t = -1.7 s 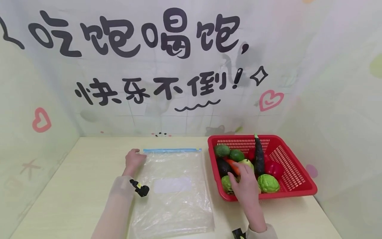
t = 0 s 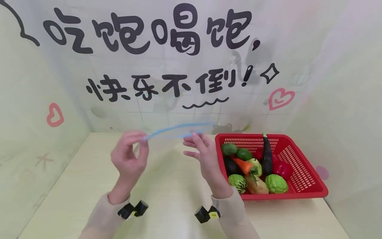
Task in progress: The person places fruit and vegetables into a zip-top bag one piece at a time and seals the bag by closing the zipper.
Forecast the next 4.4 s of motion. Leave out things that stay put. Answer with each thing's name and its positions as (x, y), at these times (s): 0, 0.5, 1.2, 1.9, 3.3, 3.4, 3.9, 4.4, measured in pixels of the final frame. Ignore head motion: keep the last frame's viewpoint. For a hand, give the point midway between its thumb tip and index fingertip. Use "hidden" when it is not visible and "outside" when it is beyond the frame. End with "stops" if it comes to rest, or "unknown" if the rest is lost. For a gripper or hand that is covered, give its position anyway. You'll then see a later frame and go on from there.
clear zip-top bag with blue zipper: (170, 141) (168, 167) (163, 176) (163, 179) (164, 169) (164, 168) (164, 166) (162, 166)
left hand: (141, 138) (173, 186) (181, 194) (174, 186) (164, 163) (164, 162) (163, 160) (160, 160)
right hand: (186, 134) (188, 163) (185, 188) (190, 193) (195, 177) (209, 171) (242, 166) (245, 166)

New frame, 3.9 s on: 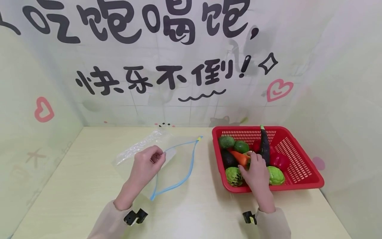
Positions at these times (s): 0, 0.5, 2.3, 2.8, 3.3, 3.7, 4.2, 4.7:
orange carrot with green leaves: (241, 159) (243, 158) hidden (139, 166) (166, 170) stops

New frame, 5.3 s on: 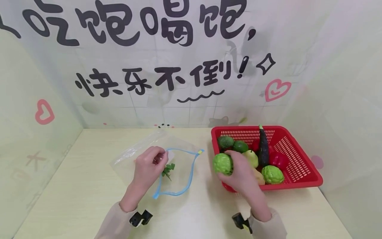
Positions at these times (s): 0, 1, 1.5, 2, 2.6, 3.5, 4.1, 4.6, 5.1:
light green bumpy round vegetable: (273, 175) (273, 175) (273, 175) (273, 175) (273, 175) (270, 174) (271, 172) (253, 160) (204, 167)
long dark eggplant: (264, 147) (264, 147) (264, 147) (264, 147) (264, 147) (264, 147) (258, 147) (254, 149) (254, 149)
left hand: (160, 154) (164, 156) (167, 159) (164, 156) stops
right hand: (216, 163) (152, 172) (153, 171) (156, 171) (233, 161) (263, 172) (265, 171) (247, 158) (198, 166)

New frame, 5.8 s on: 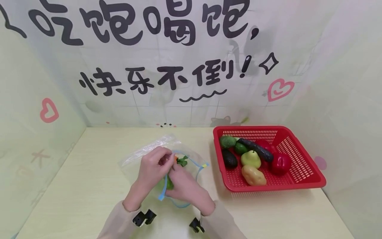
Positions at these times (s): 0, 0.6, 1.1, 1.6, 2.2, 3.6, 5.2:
light green bumpy round vegetable: (170, 181) (170, 176) (170, 171) stops
tan potato: (254, 176) (254, 176) (254, 176) (254, 176) (254, 176) (255, 166) (169, 181)

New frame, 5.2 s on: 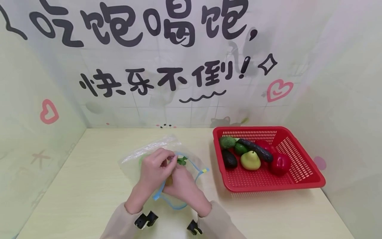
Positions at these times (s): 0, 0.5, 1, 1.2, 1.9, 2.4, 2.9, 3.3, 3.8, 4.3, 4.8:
yellow-green pear: (251, 161) (251, 161) (251, 161) (251, 161) (251, 161) (248, 160) (249, 161) (249, 163) (250, 163) (251, 156) (215, 164)

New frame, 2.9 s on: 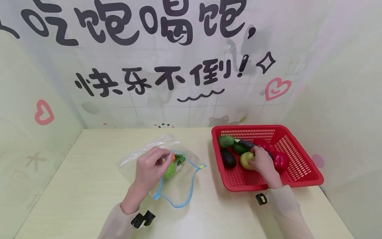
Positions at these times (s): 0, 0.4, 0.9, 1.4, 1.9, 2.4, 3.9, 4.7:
yellow-green pear: (248, 161) (249, 162) (249, 162) (250, 156) (215, 165) (176, 176) hidden hidden
right hand: (244, 157) (244, 160) (246, 159) (248, 155) (215, 166) (174, 175) (159, 164) (233, 159)

